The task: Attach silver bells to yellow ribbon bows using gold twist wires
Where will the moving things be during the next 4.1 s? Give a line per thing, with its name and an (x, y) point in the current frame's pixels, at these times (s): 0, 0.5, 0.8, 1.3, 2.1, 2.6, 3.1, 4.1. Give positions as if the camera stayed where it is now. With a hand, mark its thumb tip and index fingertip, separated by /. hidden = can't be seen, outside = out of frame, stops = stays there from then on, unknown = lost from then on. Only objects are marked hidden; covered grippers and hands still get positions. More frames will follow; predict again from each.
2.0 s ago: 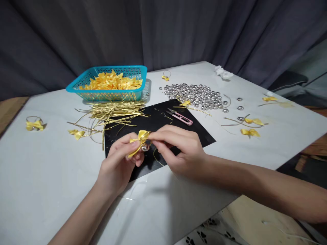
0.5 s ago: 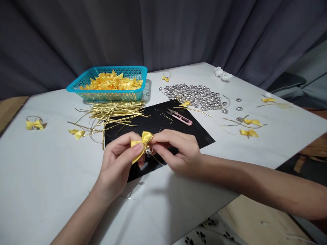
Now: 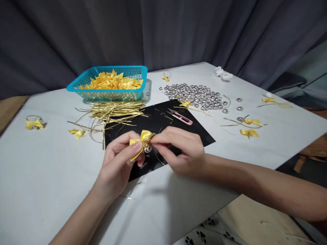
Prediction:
thin gold thread: (157, 157) (158, 156) (158, 156) (158, 155) (158, 154) (160, 150) (160, 154) (160, 153)
left hand: (146, 141)/(142, 156) (141, 140)/(136, 152) (146, 141)/(139, 154) (146, 141)/(141, 152) (145, 143)/(146, 146) (147, 143)/(148, 148) (148, 146)/(148, 152) (146, 143)/(146, 151)
right hand: (157, 141)/(151, 147) (158, 141)/(149, 148) (158, 141)/(149, 149) (158, 139)/(152, 145) (158, 139)/(154, 144) (163, 130)/(152, 138) (153, 141)/(153, 145) (154, 141)/(153, 141)

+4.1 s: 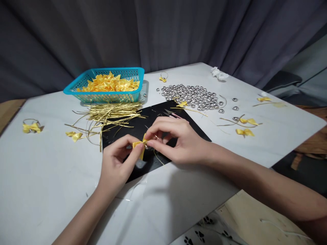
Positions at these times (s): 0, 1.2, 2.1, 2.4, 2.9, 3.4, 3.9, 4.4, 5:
yellow ribbon bow with silver bell and gold wire: (142, 146) (143, 147) (143, 147) (144, 146) (146, 150) (147, 147) stops
left hand: (142, 144)/(142, 152) (144, 143)/(143, 153) (143, 143)/(140, 154) (142, 143)/(140, 153) (147, 145)/(145, 156) (148, 148)/(147, 151) (152, 146)/(149, 148) (153, 146)/(149, 150) (155, 145)/(151, 149)
right hand: (149, 142)/(148, 142) (151, 142)/(148, 146) (149, 141)/(150, 141) (149, 139)/(148, 139) (148, 151)/(149, 148) (149, 150)/(151, 148) (151, 145)/(151, 146) (152, 147)/(153, 147) (153, 147)/(155, 147)

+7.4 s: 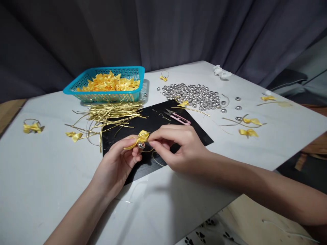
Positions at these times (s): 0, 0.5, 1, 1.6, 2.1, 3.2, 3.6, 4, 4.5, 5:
yellow ribbon bow with silver bell and gold wire: (142, 139) (142, 140) (140, 142) stops
left hand: (140, 140)/(141, 140) (141, 141)/(141, 145) (139, 143)/(137, 152) (140, 144)/(140, 153) (138, 145)/(139, 157) (139, 146)/(137, 157) (137, 146)/(137, 156) (139, 144)/(136, 158) (139, 142)/(141, 152) (138, 144)/(139, 151)
right hand: (154, 141)/(149, 146) (152, 142)/(148, 149) (150, 145)/(144, 150) (149, 145)/(144, 151) (151, 146)/(145, 151) (149, 146)/(144, 150) (151, 142)/(145, 147) (151, 144)/(145, 149) stops

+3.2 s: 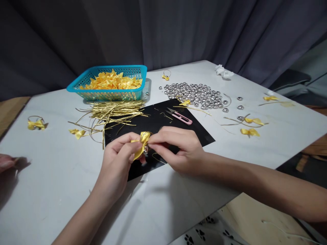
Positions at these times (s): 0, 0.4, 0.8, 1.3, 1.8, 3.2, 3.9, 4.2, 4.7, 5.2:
yellow ribbon bow with silver bell and gold wire: (143, 142) (142, 140) (143, 141) (143, 139) (143, 140) (146, 144) (145, 146) (146, 145) (146, 151) (143, 140)
left hand: (142, 143)/(140, 154) (140, 142)/(140, 152) (142, 141)/(140, 154) (142, 139)/(145, 149) (142, 141)/(143, 147) (147, 143)/(147, 154) (145, 144)/(146, 155) (147, 143)/(146, 154) (151, 145)/(150, 156) (142, 140)/(142, 148)
right hand: (152, 143)/(147, 147) (154, 139)/(149, 144) (154, 141)/(148, 146) (155, 139)/(149, 145) (154, 139)/(150, 147) (154, 144)/(144, 132) (153, 143)/(145, 143) (149, 144)/(145, 138) (152, 144)/(152, 146) (151, 138)/(159, 136)

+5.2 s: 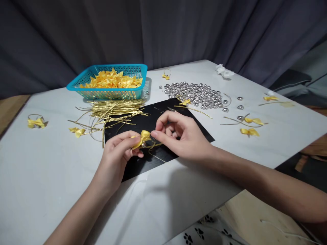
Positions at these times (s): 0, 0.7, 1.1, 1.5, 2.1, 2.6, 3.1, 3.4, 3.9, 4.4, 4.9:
yellow ribbon bow with silver bell and gold wire: (143, 139) (145, 140) (142, 139) (121, 125) (140, 131) (136, 129) (140, 130) (135, 128) (134, 127) (124, 124) (126, 125)
thin gold thread: (151, 152) (151, 154) (151, 154) (151, 148) (154, 150) (162, 148) (154, 151) (156, 152) (159, 156) (181, 137) (188, 136)
left hand: (142, 139)/(141, 146) (146, 139)/(144, 147) (144, 140)/(144, 148) (116, 126)/(116, 127) (139, 133)/(139, 138) (131, 131)/(132, 135) (138, 131)/(137, 139) (131, 131)/(131, 135) (129, 131)/(127, 135) (121, 128)/(120, 129) (121, 129)/(120, 130)
right hand: (150, 136)/(158, 135) (151, 132)/(157, 135) (150, 140)/(148, 141) (154, 133)/(153, 127) (155, 123)/(149, 124) (153, 129)/(155, 130) (149, 137)/(152, 138) (151, 144)/(149, 147) (146, 159)/(143, 162) (163, 111)/(161, 120) (193, 101)/(180, 85)

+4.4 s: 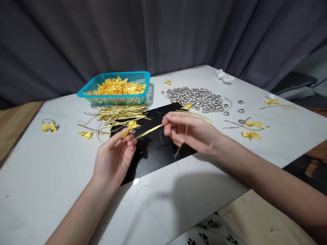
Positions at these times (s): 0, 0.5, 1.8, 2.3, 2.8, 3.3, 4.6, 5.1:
yellow ribbon bow with silver bell and gold wire: (131, 128) (132, 129) (137, 130) (143, 133) (143, 134) (150, 138) (148, 145) (150, 146)
thin gold thread: (183, 140) (190, 139) stops
left hand: (127, 132)/(127, 133) (127, 132)/(127, 134) (130, 134)/(131, 136) (140, 134)/(139, 138) (139, 136)/(137, 139) (152, 139)/(153, 146) (148, 144)/(145, 152) (149, 143)/(151, 149)
right hand: (166, 116)/(164, 124) (194, 107)/(182, 91) (155, 148)/(147, 143) (165, 128)/(160, 138) (156, 160)/(148, 161) (163, 134)/(163, 144) (166, 137)/(153, 129) (159, 138)/(151, 136)

